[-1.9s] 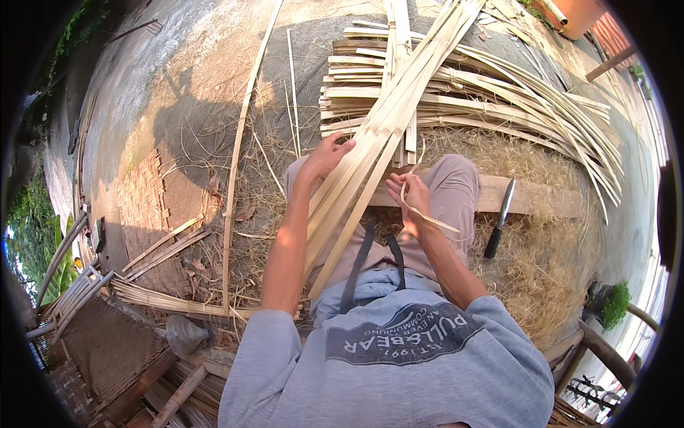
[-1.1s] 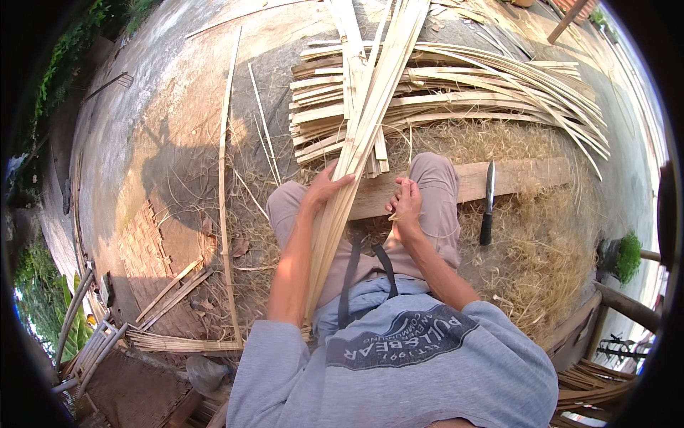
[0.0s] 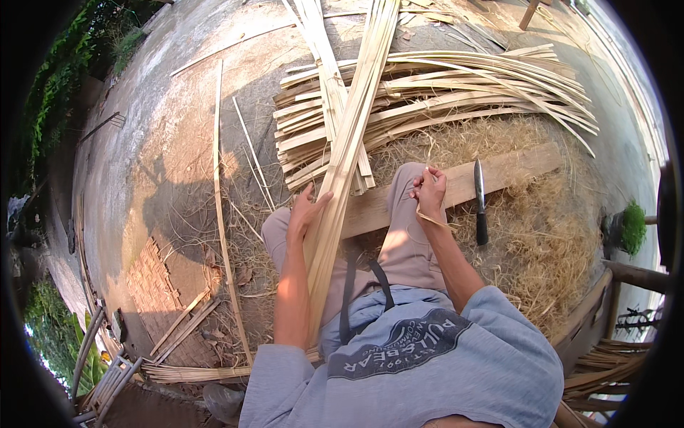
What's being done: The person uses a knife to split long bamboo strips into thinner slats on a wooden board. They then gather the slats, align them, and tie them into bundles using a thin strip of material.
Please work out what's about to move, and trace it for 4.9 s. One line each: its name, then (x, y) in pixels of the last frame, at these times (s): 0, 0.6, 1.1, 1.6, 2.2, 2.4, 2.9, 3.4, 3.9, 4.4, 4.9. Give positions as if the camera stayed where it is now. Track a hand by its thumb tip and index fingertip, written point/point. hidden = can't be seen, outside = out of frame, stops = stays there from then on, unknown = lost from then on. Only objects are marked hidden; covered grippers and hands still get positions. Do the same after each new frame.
bundle of bamboo slats: (344, 160) (325, 176) (330, 187) (338, 179) (332, 196) (337, 175) (334, 183) (338, 175) (342, 190) (341, 192) (337, 199)
thin bamboo tying strip: (424, 216) (385, 228) (352, 238) (330, 237) (329, 242) (325, 232) (329, 226) (327, 227) (328, 246) (335, 229) (348, 228)
left hand: (330, 195)/(317, 190) (317, 231)/(318, 231) (331, 240)/(328, 233) (344, 241)/(335, 237) (328, 241)/(326, 241) (332, 235)/(333, 239) (334, 233)/(336, 238) (341, 243)/(342, 239) (345, 255)/(349, 251) (330, 236)/(338, 241) (343, 233)/(340, 225)
right hand: (424, 171)/(427, 170) (327, 212)/(327, 214) (368, 246)/(375, 246) (325, 236)/(312, 234) (340, 240)/(345, 239) (322, 220)/(325, 217) (335, 222)/(337, 218) (331, 211)/(332, 207) (309, 240)/(320, 237) (334, 223)/(344, 215) (354, 223)/(351, 226)

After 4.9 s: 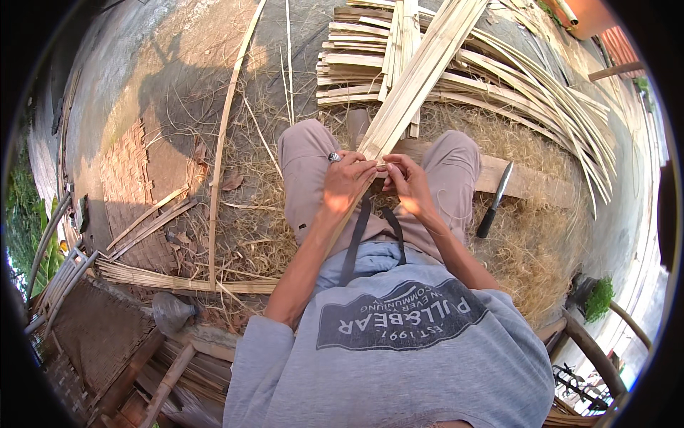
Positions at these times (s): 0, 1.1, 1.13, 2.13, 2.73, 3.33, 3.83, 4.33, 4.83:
bundle of bamboo slats: (383, 134) (380, 137) (379, 137) (382, 131) (378, 140) (377, 144) (374, 152) (373, 153) (385, 129)
thin bamboo tying strip: (379, 167) (360, 167) (360, 167) (359, 168) (362, 169) (363, 172) (360, 182) (358, 185) (353, 178)
left hand: (373, 171)/(373, 162) (357, 183)/(345, 157) (357, 184)/(346, 159) (356, 185)/(347, 164) (356, 185)/(360, 160) (365, 199)/(363, 165) (359, 211)/(362, 170) (356, 203)/(363, 170) (334, 242)/(294, 196)
right hand: (387, 165)/(382, 167) (380, 174)/(378, 171) (380, 174)/(378, 170) (363, 163)/(365, 161) (364, 170)/(364, 171) (364, 173)/(368, 174) (355, 189)/(369, 193) (355, 197)/(361, 196) (401, 141)/(397, 147)

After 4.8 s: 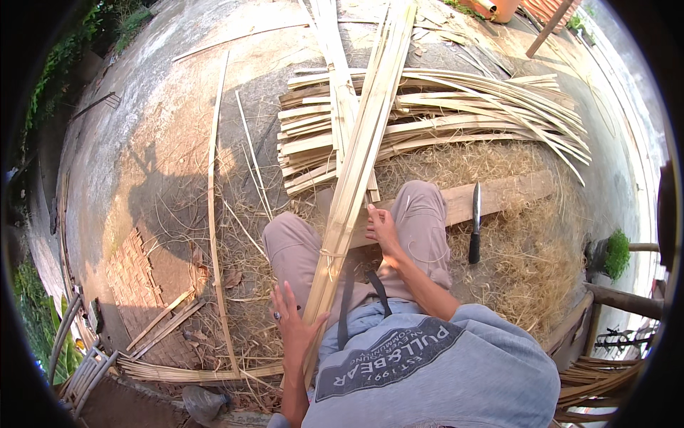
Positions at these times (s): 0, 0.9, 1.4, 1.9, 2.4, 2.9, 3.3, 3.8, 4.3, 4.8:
bundle of bamboo slats: (347, 203) (277, 152) (330, 97) (354, 112) (304, 107) (327, 109) (328, 108) (300, 95) (302, 89) (359, 112)
thin bamboo tying strip: (331, 256) (277, 225) (325, 67) (349, 82) (305, 90) (326, 89) (326, 90) (306, 72) (308, 69) (358, 87)
tied bundle of pale bamboo slats: (341, 91) (341, 91) (341, 91) (348, 98) (352, 104) (356, 95) (356, 97) (329, 93) (333, 88) (397, 116)
tied bundle of pale bamboo slats: hidden hidden hidden hidden (339, 128) (339, 115) (340, 107) (340, 97) (346, 94) (408, 136)
left hand: (330, 315)/(285, 284) (308, 330)/(293, 316) (340, 145)/(350, 147) (370, 140)/(376, 144) (311, 154)/(315, 162) (336, 153)/(349, 156) (347, 166)/(349, 162) (284, 147)/(300, 146) (265, 139)/(301, 132) (363, 153)/(379, 151)
right hand: (365, 209)/(365, 214) (260, 144)/(272, 133) (396, 103)/(374, 109) (404, 161)/(389, 153) (354, 169)/(355, 176) (361, 167)/(358, 176) (362, 129)/(365, 137) (362, 140)/(363, 153) (349, 145)/(347, 150) (432, 226)/(425, 228)

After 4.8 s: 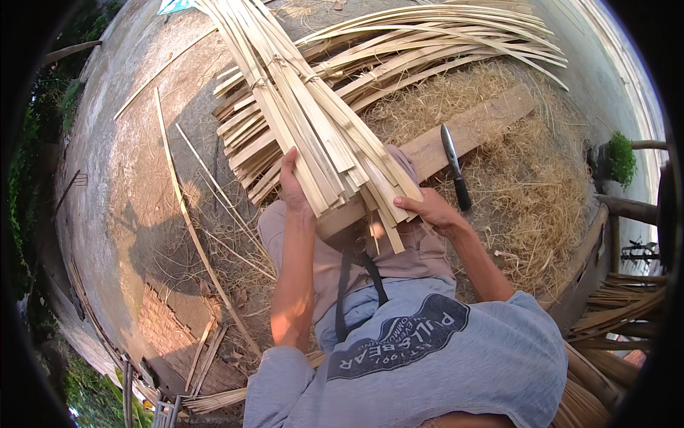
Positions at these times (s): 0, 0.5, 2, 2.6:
bundle of bamboo slats: (273, 107) (304, 113) (289, 107) (284, 120)
thin bamboo tying strip: (260, 83) (290, 91) (279, 90) (273, 100)
tied bundle of pale bamboo slats: (299, 102) (339, 107) (322, 101) (317, 111)
tied bundle of pale bamboo slats: (333, 109) (361, 127) (353, 119) (339, 128)
left hand: (291, 148)/(312, 136) (334, 150)/(347, 143) (313, 157)/(332, 147) (332, 173)/(346, 168)
right hand: (396, 196)/(393, 197) (496, 215)/(480, 201) (460, 193)/(430, 184) (353, 129)/(329, 145)

